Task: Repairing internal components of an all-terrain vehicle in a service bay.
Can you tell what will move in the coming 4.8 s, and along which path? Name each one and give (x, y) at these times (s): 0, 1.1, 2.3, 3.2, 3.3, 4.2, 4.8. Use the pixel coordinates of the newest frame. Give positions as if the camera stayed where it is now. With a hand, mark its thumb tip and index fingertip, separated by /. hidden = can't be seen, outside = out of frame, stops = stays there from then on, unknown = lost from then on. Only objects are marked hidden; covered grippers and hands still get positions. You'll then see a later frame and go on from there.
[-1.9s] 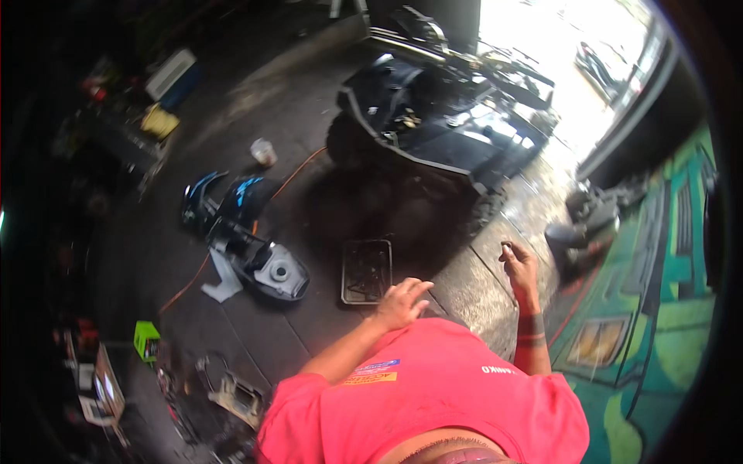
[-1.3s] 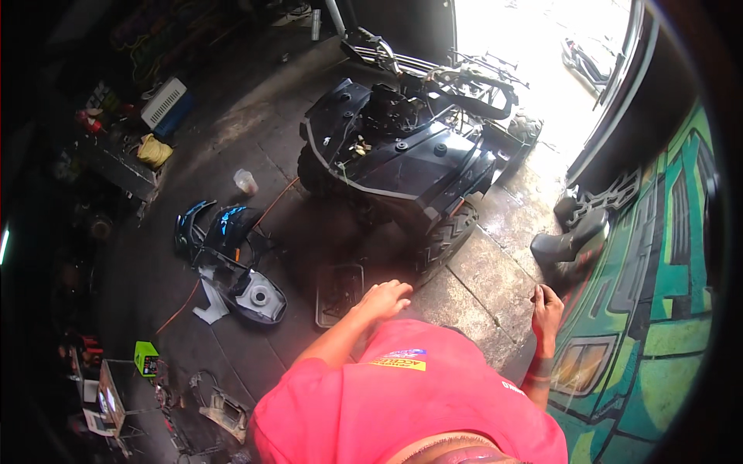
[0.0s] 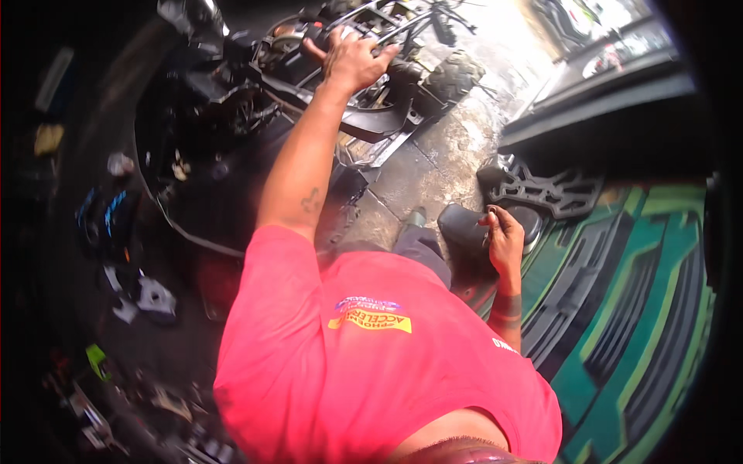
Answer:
small metal bolt: (491, 210) (381, 42) (358, 51) stops
left hand: (395, 46)/(375, 42) (379, 91)/(352, 89) (352, 98)/(339, 88) (347, 99)/(336, 92) (347, 100)/(335, 92) (347, 92)/(337, 90) (352, 90)/(342, 90)
right hand: (490, 211)/(487, 205) (380, 39)/(378, 39) (357, 51)/(356, 53) (356, 50)/(354, 53) (357, 50)/(355, 52) stops

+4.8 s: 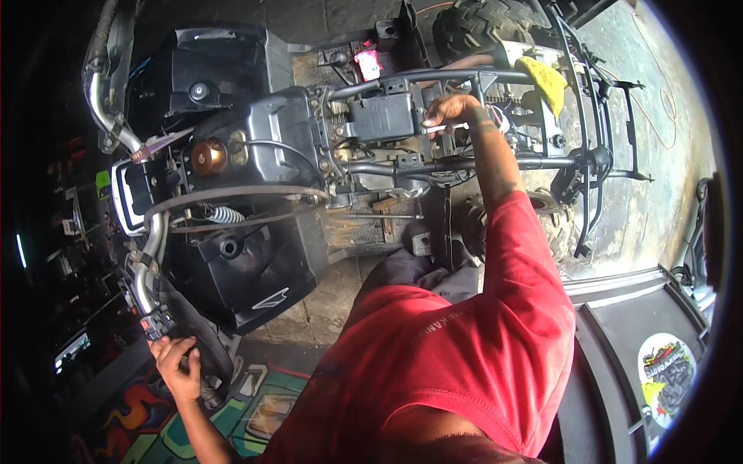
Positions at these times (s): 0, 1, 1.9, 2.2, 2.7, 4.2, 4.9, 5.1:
long-handled chrome socket wrench: (374, 216) (374, 216) (407, 215) (411, 239) (373, 142) (395, 117) (443, 194) (411, 131)
small metal bolt: (427, 125) (424, 121) (427, 130) (423, 127) (415, 124) stops
left hand: (194, 350)/(190, 342) (391, 247)/(391, 234) (424, 223)/(424, 215) (418, 235)/(417, 229) (407, 143)/(408, 143) (416, 119)/(411, 120) (414, 111)/(411, 113) (418, 119)/(413, 117)
right hand: (423, 122)/(431, 131) (422, 118)/(428, 132) (425, 123)/(429, 134) (422, 122)/(426, 133) (413, 118)/(418, 130) (412, 117)/(414, 127) stops

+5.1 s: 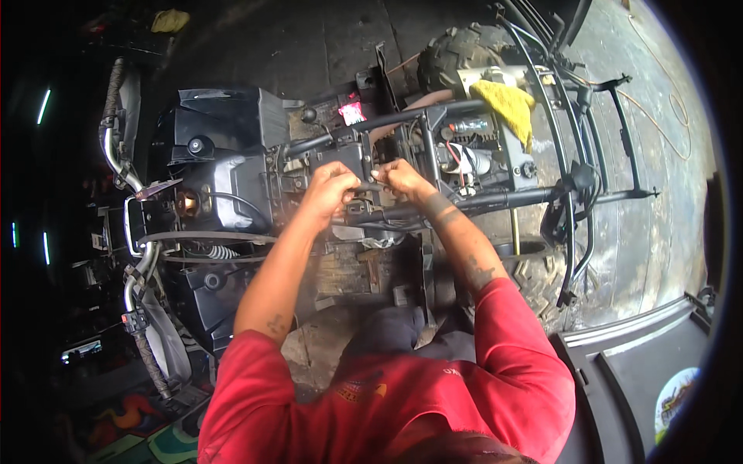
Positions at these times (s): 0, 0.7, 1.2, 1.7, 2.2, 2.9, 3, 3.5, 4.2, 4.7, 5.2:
long-handled chrome socket wrench: (362, 188) (363, 173) (393, 218) (363, 200) (364, 175) (386, 251) (365, 203) (366, 178) (397, 205) (377, 179) (395, 189)
left hand: (355, 176)/(353, 174) (370, 176)/(357, 175) (366, 166)/(368, 172) (360, 192)/(365, 191) (365, 172)/(368, 174) (357, 176)/(358, 179) (359, 178)/(359, 180) (365, 171)/(363, 173) (361, 165)/(366, 170) (379, 177)/(379, 179) (380, 169)/(378, 173)

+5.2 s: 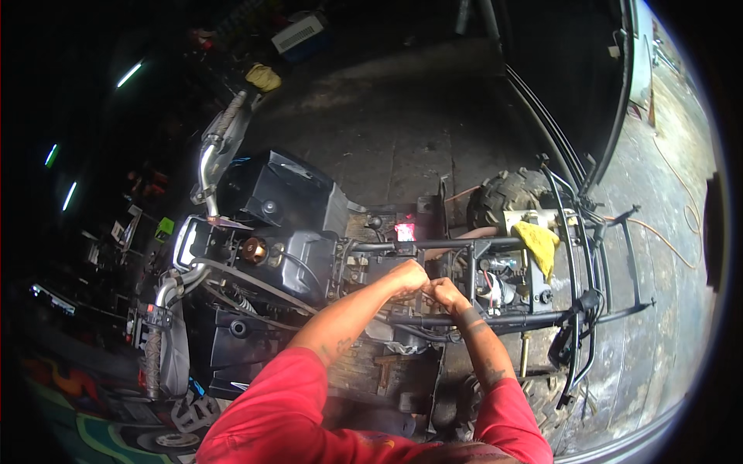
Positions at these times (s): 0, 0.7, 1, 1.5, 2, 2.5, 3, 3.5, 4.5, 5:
long-handled chrome socket wrench: (433, 299) (450, 314) hidden hidden hidden (447, 321) hidden hidden (431, 331) hidden

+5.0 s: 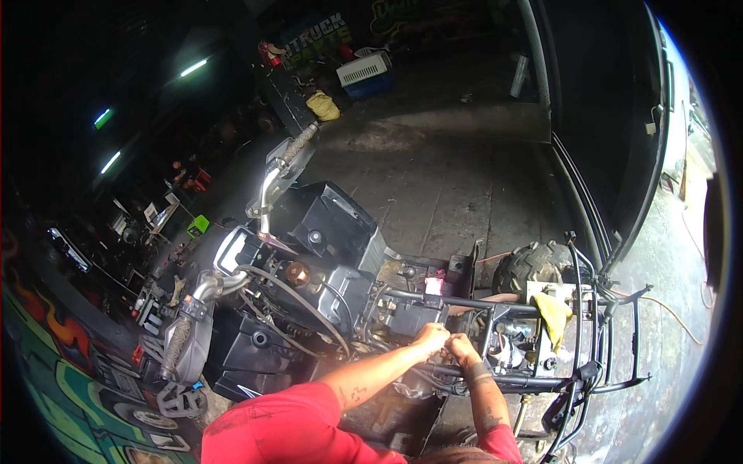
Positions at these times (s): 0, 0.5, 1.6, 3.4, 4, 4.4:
long-handled chrome socket wrench: hidden hidden (437, 385) (459, 374) (424, 345) (425, 339)
left hand: (447, 330)/(448, 334) (443, 335)/(439, 335) (439, 327)/(442, 330) (430, 332)/(433, 333) (429, 346)/(428, 343) (429, 342)/(426, 338)
right hand: (445, 339)/(441, 340) (440, 337)/(439, 340) (441, 334)/(438, 341) (432, 331)/(432, 342) stops

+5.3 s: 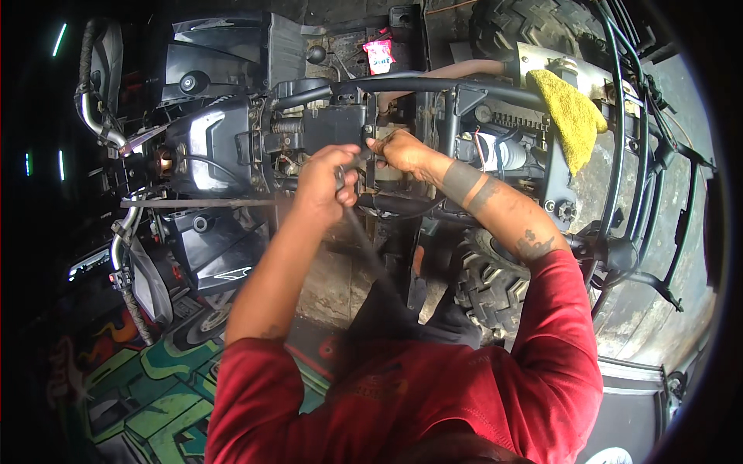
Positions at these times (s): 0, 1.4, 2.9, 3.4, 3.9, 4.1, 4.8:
long-handled chrome socket wrench: (362, 238) (374, 240) (343, 169) (349, 164) (418, 224) (348, 232) (345, 161)
left hand: (346, 153)/(353, 149) (328, 158)/(336, 154) (354, 165)/(361, 164) (360, 162)/(363, 161) (341, 165)/(347, 161) (334, 152)/(341, 149) (354, 162)/(359, 163)

